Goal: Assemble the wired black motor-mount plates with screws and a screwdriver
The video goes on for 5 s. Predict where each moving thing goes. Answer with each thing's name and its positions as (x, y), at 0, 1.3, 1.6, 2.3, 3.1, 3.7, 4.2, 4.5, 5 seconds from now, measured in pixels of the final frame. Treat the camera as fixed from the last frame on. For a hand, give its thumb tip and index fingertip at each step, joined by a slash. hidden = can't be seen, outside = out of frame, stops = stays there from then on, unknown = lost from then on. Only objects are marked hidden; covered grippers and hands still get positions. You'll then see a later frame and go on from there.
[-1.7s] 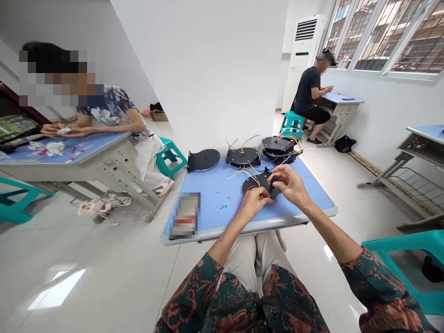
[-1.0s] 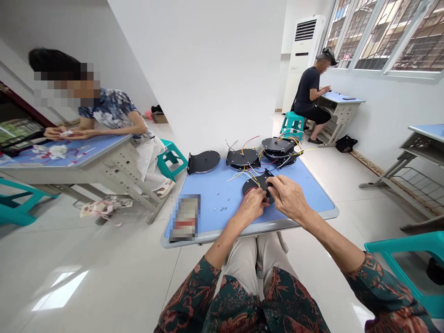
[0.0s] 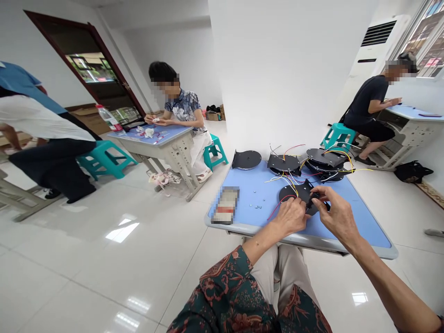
black motor-mount plate: (297, 194) (301, 202) (301, 202) (301, 202) (301, 202) (301, 202) (299, 204) (300, 205) (304, 206)
black-handled screwdriver: (313, 200) (325, 186) (318, 179) (325, 179) (336, 191) (296, 175) (294, 179) (293, 180) (298, 180)
left hand: (308, 217)/(303, 210) (271, 199)/(275, 200) (257, 202)/(259, 206) (300, 188)/(301, 191) (258, 197)/(262, 199) (267, 195)/(270, 195) (282, 194)/(284, 190) (283, 194)/(286, 191) (287, 194)/(289, 191)
right hand: (315, 199)/(311, 192) (335, 177)/(337, 173) (326, 171)/(328, 167) (333, 176)/(332, 170) (328, 177)/(331, 178) (296, 173)/(294, 170) (297, 174)/(295, 171) (296, 175)/(292, 172) (301, 176)/(296, 174)

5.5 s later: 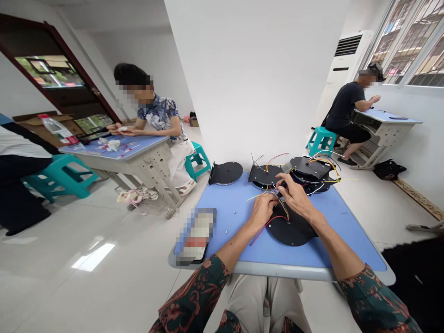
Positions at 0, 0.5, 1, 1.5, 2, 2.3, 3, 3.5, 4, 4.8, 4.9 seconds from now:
black motor-mount plate: (291, 226) (291, 226) (290, 227) (296, 224) (296, 223) (296, 227) (298, 234) stops
black-handled screwdriver: (279, 192) (278, 194) (278, 193) (280, 195) (278, 194) (281, 196) (288, 195) (288, 195) (288, 195) (290, 198) (291, 198)
left hand: (275, 202)/(279, 205) (274, 203)/(278, 205) (275, 203)/(278, 206) (279, 210)/(278, 206) (281, 214)/(278, 208) (281, 215)/(282, 208) (282, 218)/(289, 211) (282, 218)/(288, 212) (284, 211)/(287, 211) (282, 208)/(286, 210) (282, 208)/(286, 210)
right hand: (279, 188)/(275, 181) (281, 190)/(275, 186) (280, 188)/(279, 183) (284, 191)/(279, 185) (277, 191)/(274, 189) (282, 189)/(277, 188) (290, 189)/(284, 188) (287, 189)/(287, 181) (291, 192)/(288, 187) (290, 192)/(291, 188) (290, 192)/(293, 187)

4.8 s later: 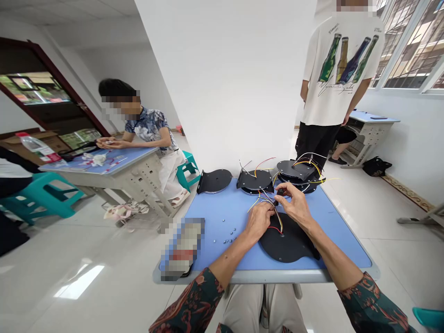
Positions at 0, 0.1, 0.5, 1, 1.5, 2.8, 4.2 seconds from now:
black motor-mount plate: (287, 238) (288, 238) (288, 238) (286, 239) (288, 238) (289, 237) (280, 232)
black-handled screwdriver: (277, 201) (277, 201) (275, 199) (277, 199) (275, 201) (294, 190) (302, 226)
left hand: (271, 211)/(275, 213) (272, 211)/(275, 213) (274, 214)/(275, 216) (274, 217)/(275, 215) (275, 212)/(275, 211) (256, 208)/(258, 210) (250, 231)/(267, 220)
right hand: (276, 195)/(277, 191) (276, 195)/(279, 190) (276, 195)/(272, 190) (275, 197)/(278, 190) (272, 197)/(270, 193) (299, 183)/(303, 175) (308, 214)/(309, 207)

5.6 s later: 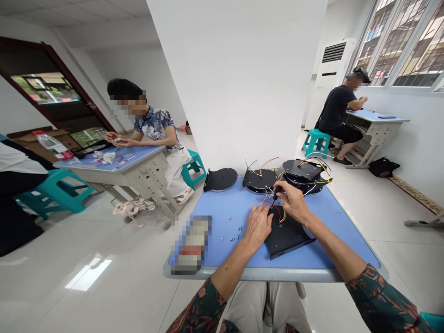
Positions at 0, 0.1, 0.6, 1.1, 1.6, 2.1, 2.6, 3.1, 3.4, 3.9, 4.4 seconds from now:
left hand: (270, 214)/(272, 210) (270, 214)/(272, 210) (271, 214)/(272, 208) (272, 213)/(273, 206) (273, 213)/(273, 205) (277, 216)/(282, 211) (279, 208)/(283, 209) stops
right hand: (279, 193)/(272, 189) (278, 194)/(271, 191) (273, 191)/(266, 187) (270, 192)/(266, 183) (274, 192)/(274, 188) (282, 196)/(279, 190) (279, 197)/(274, 190) (278, 191)/(278, 189) (277, 192)/(276, 190) (277, 195)/(274, 190) (282, 194)/(275, 188)

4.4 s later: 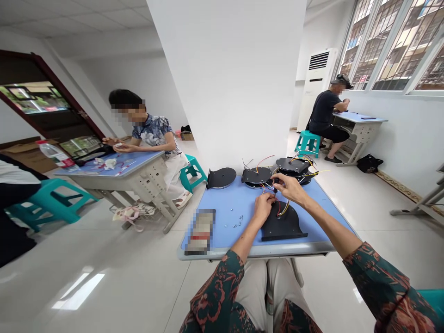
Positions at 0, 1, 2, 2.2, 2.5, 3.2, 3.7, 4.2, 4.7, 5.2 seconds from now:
black-handled screwdriver: (275, 188) (276, 188) (276, 188) (275, 188) (277, 189) (309, 194) (301, 200) (305, 203) stops
left hand: (274, 199)/(277, 201) (272, 199)/(278, 200) (275, 198)/(278, 199) (275, 200)/(278, 200) (276, 199)/(277, 198) (267, 197)/(269, 197) (234, 211)/(235, 214) (242, 220)/(247, 217) (268, 220)/(260, 218) (268, 220)/(271, 220)
right hand: (276, 185)/(270, 181) (278, 187)/(268, 182) (275, 183)/(276, 180) (277, 185)/(271, 181) (275, 184)/(274, 179) (313, 187)/(316, 188) (304, 196)/(305, 199) (304, 209)/(306, 214) (291, 227)/(301, 230) (299, 226)/(302, 225)

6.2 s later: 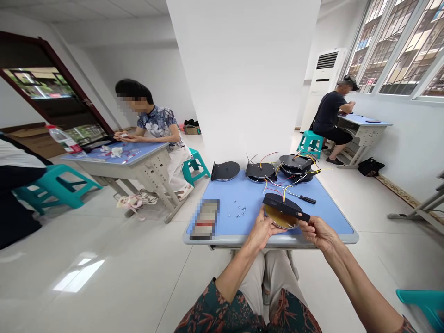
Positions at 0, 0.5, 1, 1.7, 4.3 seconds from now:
black motor-mount plate: (284, 206) (286, 208) (286, 210) (281, 178) (231, 167)
gold disc with colored wires: (280, 216) (280, 219) (275, 228) (251, 209) (228, 176)
left hand: (278, 218)/(272, 204) (278, 217)/(269, 204) (267, 225)/(263, 205) (245, 213)/(240, 194) (211, 176)/(206, 172)
right hand: (301, 223)/(305, 218) (297, 219)/(300, 218) (304, 219)/(311, 226) (294, 190)/(303, 194) (236, 170)/(235, 168)

